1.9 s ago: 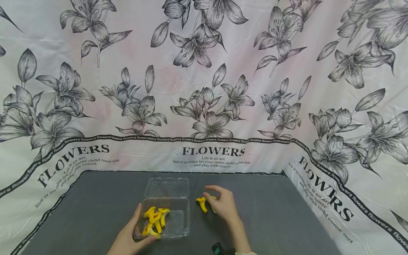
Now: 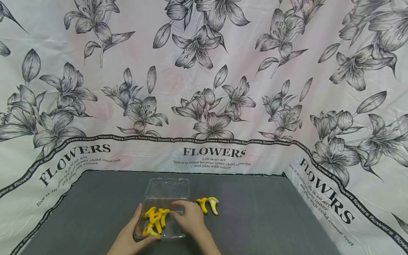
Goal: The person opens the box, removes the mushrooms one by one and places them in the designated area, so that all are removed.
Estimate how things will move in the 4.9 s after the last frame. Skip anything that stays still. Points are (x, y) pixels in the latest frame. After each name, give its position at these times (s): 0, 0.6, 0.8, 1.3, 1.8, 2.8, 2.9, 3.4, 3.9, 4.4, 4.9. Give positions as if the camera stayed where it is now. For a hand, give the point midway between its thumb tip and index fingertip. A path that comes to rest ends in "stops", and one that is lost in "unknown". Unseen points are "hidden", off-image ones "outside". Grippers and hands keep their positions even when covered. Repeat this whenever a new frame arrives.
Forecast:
yellow chanterelle mushroom: (163, 217) (163, 217) (163, 217) (163, 217) (162, 216) (164, 215) (165, 215) (167, 212) (171, 207) (174, 205) (187, 199)
right hand: (175, 206) (174, 210) (174, 210) (173, 212) (170, 210) (172, 208) (173, 208) (176, 204) (179, 200) (182, 198) (195, 194)

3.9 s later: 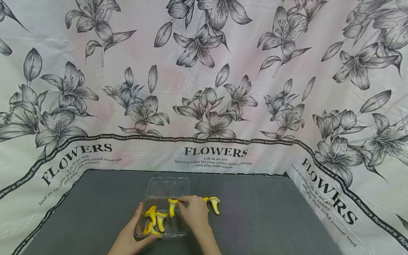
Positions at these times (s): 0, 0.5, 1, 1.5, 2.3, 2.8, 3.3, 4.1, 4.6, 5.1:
yellow chanterelle mushroom: (172, 207) (176, 205) (188, 199) (197, 195) (230, 196) (227, 201) (224, 204) stops
right hand: (180, 200) (184, 197) (196, 193) (205, 190) (237, 192) (234, 196) (231, 198) (233, 197) (233, 191) (219, 188)

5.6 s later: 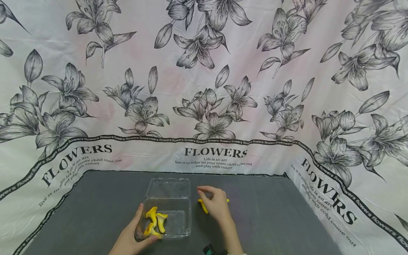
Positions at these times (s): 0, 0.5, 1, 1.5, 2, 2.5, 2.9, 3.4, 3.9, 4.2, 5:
pale yellow chanterelle mushroom: (161, 222) (161, 222) (161, 222) (161, 222) (161, 222) (161, 222) (160, 222) (162, 221) (163, 218) (162, 215) (165, 209)
right hand: (200, 189) (185, 196) (172, 202) (169, 208) (168, 211) (168, 215) (168, 217) (168, 215) (170, 213) (170, 210) (172, 204)

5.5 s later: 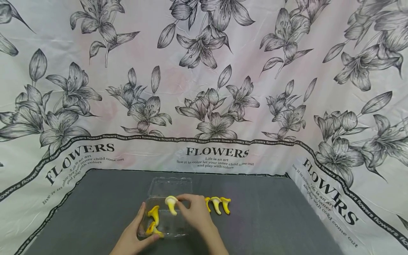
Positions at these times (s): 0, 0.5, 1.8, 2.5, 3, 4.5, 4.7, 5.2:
pale yellow chanterelle mushroom: (171, 204) (187, 204) (205, 217) (206, 219) (202, 221) stops
right hand: (178, 199) (194, 200) (212, 213) (213, 214) (215, 215) (197, 196) (186, 196) (163, 203)

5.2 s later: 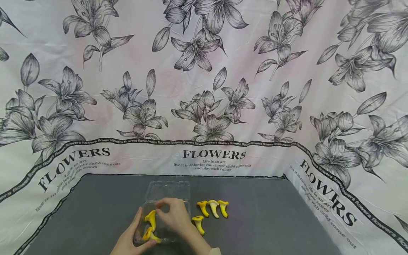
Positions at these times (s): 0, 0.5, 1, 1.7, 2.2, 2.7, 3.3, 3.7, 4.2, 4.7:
yellow chanterelle mushroom: (151, 218) (151, 218) (152, 220) (152, 220) (153, 216) (153, 210) (159, 211) (166, 213) (169, 215) (190, 203)
right hand: (159, 206) (157, 210) (159, 212) (160, 213) (161, 210) (162, 204) (168, 204) (176, 207) (178, 209) (198, 199)

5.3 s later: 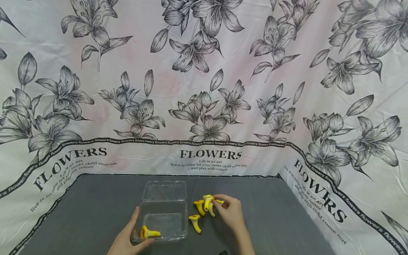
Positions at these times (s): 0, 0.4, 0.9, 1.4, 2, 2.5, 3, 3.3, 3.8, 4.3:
yellow chanterelle mushroom: (207, 202) (212, 212) (211, 221) (212, 222) (212, 223) stops
right hand: (215, 198) (218, 208) (217, 216) (218, 215) (218, 217) (219, 217) (221, 209) (219, 206) (208, 204) (193, 204)

